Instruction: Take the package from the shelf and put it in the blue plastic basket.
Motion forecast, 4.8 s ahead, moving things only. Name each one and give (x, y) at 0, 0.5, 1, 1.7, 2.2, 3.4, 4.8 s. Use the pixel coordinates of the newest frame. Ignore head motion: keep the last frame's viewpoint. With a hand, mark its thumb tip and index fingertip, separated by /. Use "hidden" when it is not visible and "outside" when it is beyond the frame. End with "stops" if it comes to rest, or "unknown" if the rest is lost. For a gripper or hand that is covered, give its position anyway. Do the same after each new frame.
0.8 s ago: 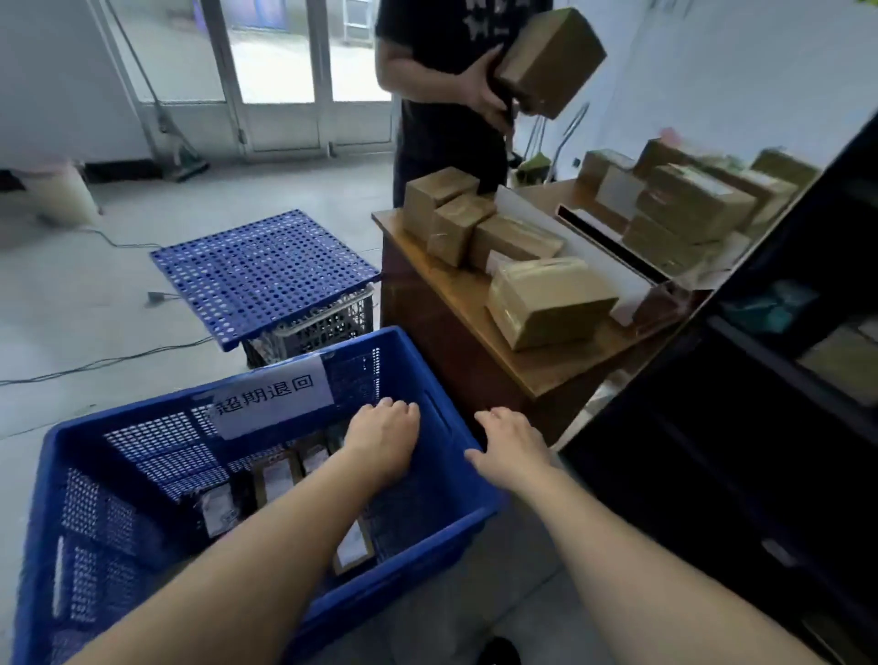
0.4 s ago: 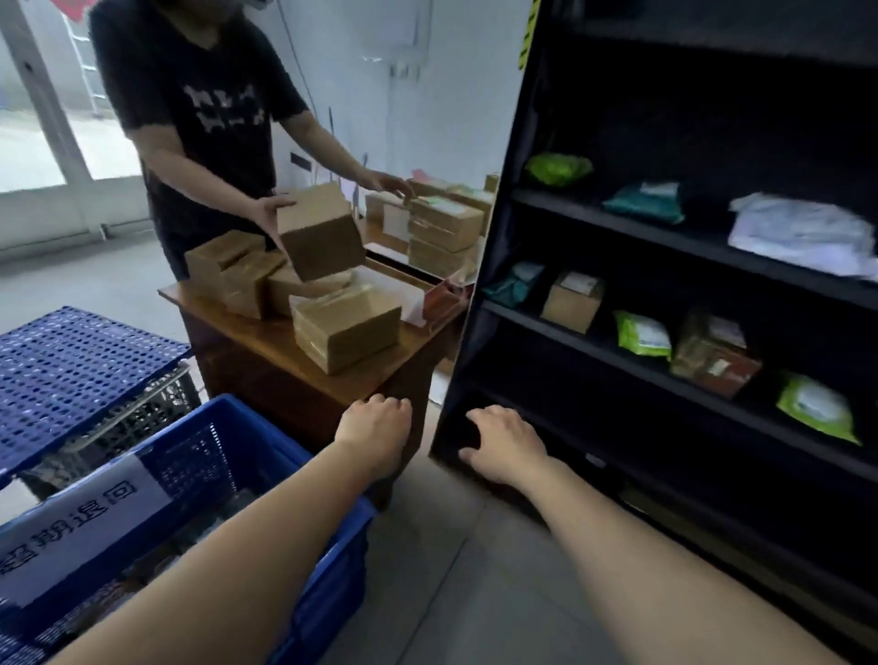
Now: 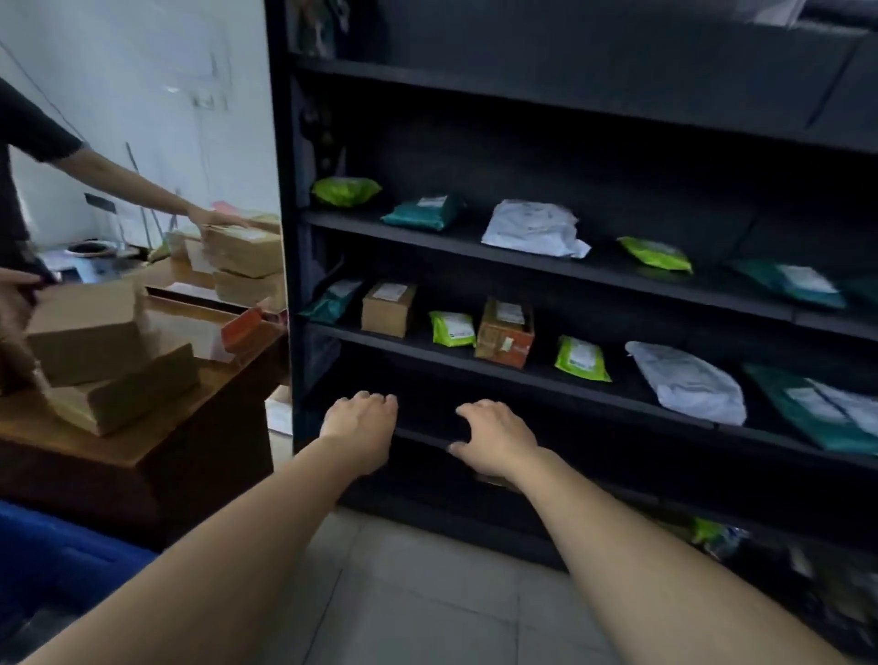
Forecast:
white mailer bag with red-bordered sticker: (853, 407) (853, 407) (853, 407) (853, 407) (853, 407) outside (858, 403)
long teal mailer bag: (801, 407) (801, 407) (801, 407) (839, 396) (823, 402) outside outside
left hand: (382, 437)/(389, 406) (620, 428)/(621, 396) (751, 402)/(756, 385) (832, 413)/(823, 400) (825, 418)/(811, 418) outside/(851, 402) outside/(872, 400)
right hand: (448, 442)/(458, 404) (695, 450)/(702, 417) (822, 425)/(835, 407) outside (859, 425)/(857, 421) outside outside

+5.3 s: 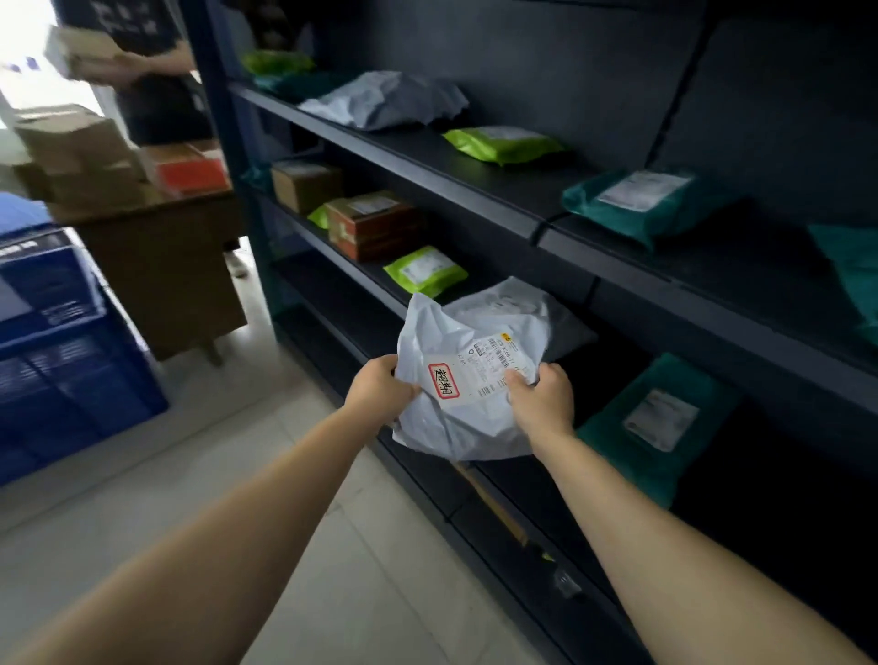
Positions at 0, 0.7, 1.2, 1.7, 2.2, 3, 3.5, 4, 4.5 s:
white mailer bag with red-bordered sticker: (466, 377) (100, 350) outside outside outside outside (51, 336) (91, 370) (100, 380)
left hand: (416, 383)/(420, 377) (49, 364)/(44, 354) outside outside outside outside (24, 349)/(32, 352) (65, 387)/(69, 385) (79, 402)/(82, 398)
right hand: (510, 371)/(520, 382) (149, 324)/(178, 331) (20, 273)/(52, 279) outside outside (5, 269)/(12, 273) (78, 330)/(74, 330) (114, 363)/(118, 368) (111, 383)/(118, 385)

